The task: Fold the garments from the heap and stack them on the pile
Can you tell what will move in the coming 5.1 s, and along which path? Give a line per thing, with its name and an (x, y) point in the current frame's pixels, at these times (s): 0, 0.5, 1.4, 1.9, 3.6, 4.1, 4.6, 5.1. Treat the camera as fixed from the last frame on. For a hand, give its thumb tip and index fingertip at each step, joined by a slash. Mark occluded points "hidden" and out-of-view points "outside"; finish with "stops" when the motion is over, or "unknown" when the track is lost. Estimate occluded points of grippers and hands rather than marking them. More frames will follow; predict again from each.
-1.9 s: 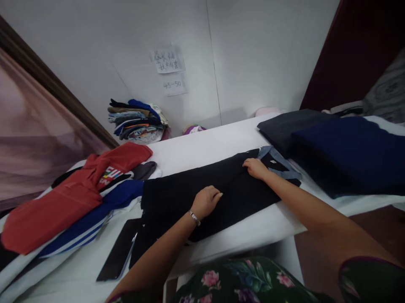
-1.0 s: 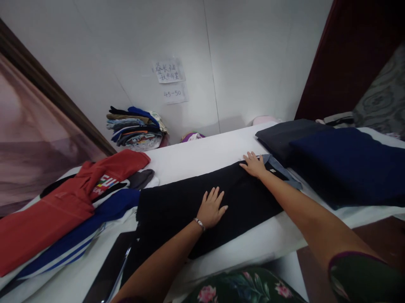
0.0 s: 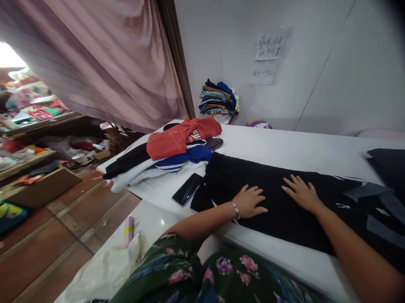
black polo shirt with white stripes: (282, 204) (282, 204) (286, 204) (283, 201) (262, 196) (251, 193) (262, 196) (275, 201)
left hand: (267, 210)/(266, 198) (214, 186)/(209, 182) (214, 165)/(208, 164) (216, 164)/(209, 164) (215, 170)/(212, 158) unknown
right hand: (284, 188)/(283, 180) (264, 200)/(262, 186) (260, 205)/(258, 192) (260, 205)/(258, 192) (261, 205)/(260, 188) (401, 232)/(394, 219) (357, 218)/(352, 205) (257, 198)/(255, 186)

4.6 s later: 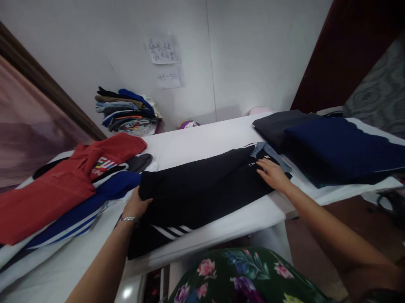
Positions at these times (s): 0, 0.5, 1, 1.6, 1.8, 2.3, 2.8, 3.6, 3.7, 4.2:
black polo shirt with white stripes: (206, 192) (216, 189) (218, 190) (217, 192) (215, 194) (218, 192) (212, 189) (221, 186) stops
left hand: (151, 197)/(142, 186) (148, 197)/(139, 191) (160, 183)/(162, 178) (152, 179)/(154, 175) (147, 187)/(152, 185) (143, 177)/(146, 174) (141, 181)/(139, 176) (142, 188)/(138, 191) (140, 191)/(135, 194) (151, 193)/(146, 198)
right hand: (258, 170)/(255, 163) (202, 196)/(198, 186) (205, 176)/(201, 169) (210, 162)/(208, 160) (213, 165)/(211, 165) (212, 161)/(211, 160) (213, 173)/(211, 169) (205, 190)/(202, 182) stops

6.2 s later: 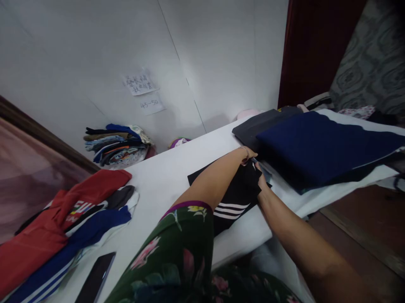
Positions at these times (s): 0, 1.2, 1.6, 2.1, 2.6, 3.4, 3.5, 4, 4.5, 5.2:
black polo shirt with white stripes: (231, 192) (235, 190) (235, 190) (235, 190) (235, 190) (235, 190) (235, 190) (234, 187) (233, 183) (190, 214)
left hand: (262, 148)/(257, 152) (230, 185)/(227, 174) (219, 182)/(210, 175) unknown
right hand: (255, 160)/(244, 163) (216, 175)/(214, 160) (234, 169)/(239, 160) unknown

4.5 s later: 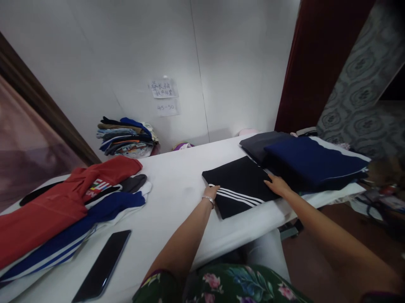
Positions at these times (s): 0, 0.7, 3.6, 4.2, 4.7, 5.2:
black polo shirt with white stripes: (239, 185) (199, 207) (201, 206) (205, 208) (206, 205) (207, 215)
left hand: (222, 184)/(218, 185) (169, 210)/(167, 211) unknown
right hand: (265, 180)/(266, 175) (230, 187)/(229, 180) (233, 189)/(229, 182) (239, 231)/(233, 231) (235, 202)/(222, 203) (232, 203)/(228, 201)

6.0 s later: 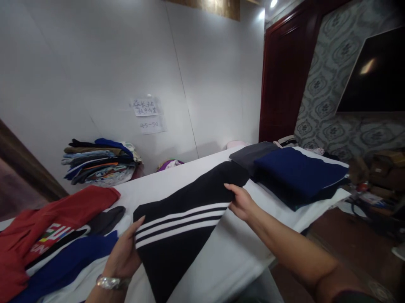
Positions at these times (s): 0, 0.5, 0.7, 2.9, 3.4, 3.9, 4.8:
black polo shirt with white stripes: (187, 219) (209, 150) (220, 137) (261, 147) (258, 149) (215, 164) (215, 164)
left hand: (151, 220)/(159, 213) (178, 150)/(185, 147) (189, 135)/(195, 133) (257, 163)/(240, 157) (253, 182)/(244, 174) (226, 221)/(221, 220) (43, 265)/(43, 255)
right hand: (224, 185)/(222, 184) (241, 135)/(241, 133) (251, 124)/(251, 121) (271, 156)/(271, 154) (273, 152)/(277, 152) (248, 162)/(244, 160) (205, 258)/(193, 248)

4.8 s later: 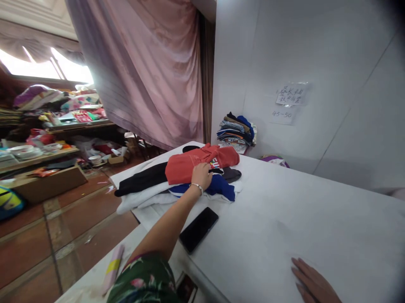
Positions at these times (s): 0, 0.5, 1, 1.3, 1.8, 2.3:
red printed sweatshirt: (199, 162) (197, 161) (243, 183) (289, 204) (328, 226) (318, 239)
left hand: (213, 173)/(214, 168) (211, 161)/(208, 159) unknown
right hand: (299, 294)/(292, 268) (298, 293)/(295, 271) (301, 286)/(301, 269) (399, 285)/(370, 264) (386, 280)/(382, 267) (377, 279)/(379, 264)

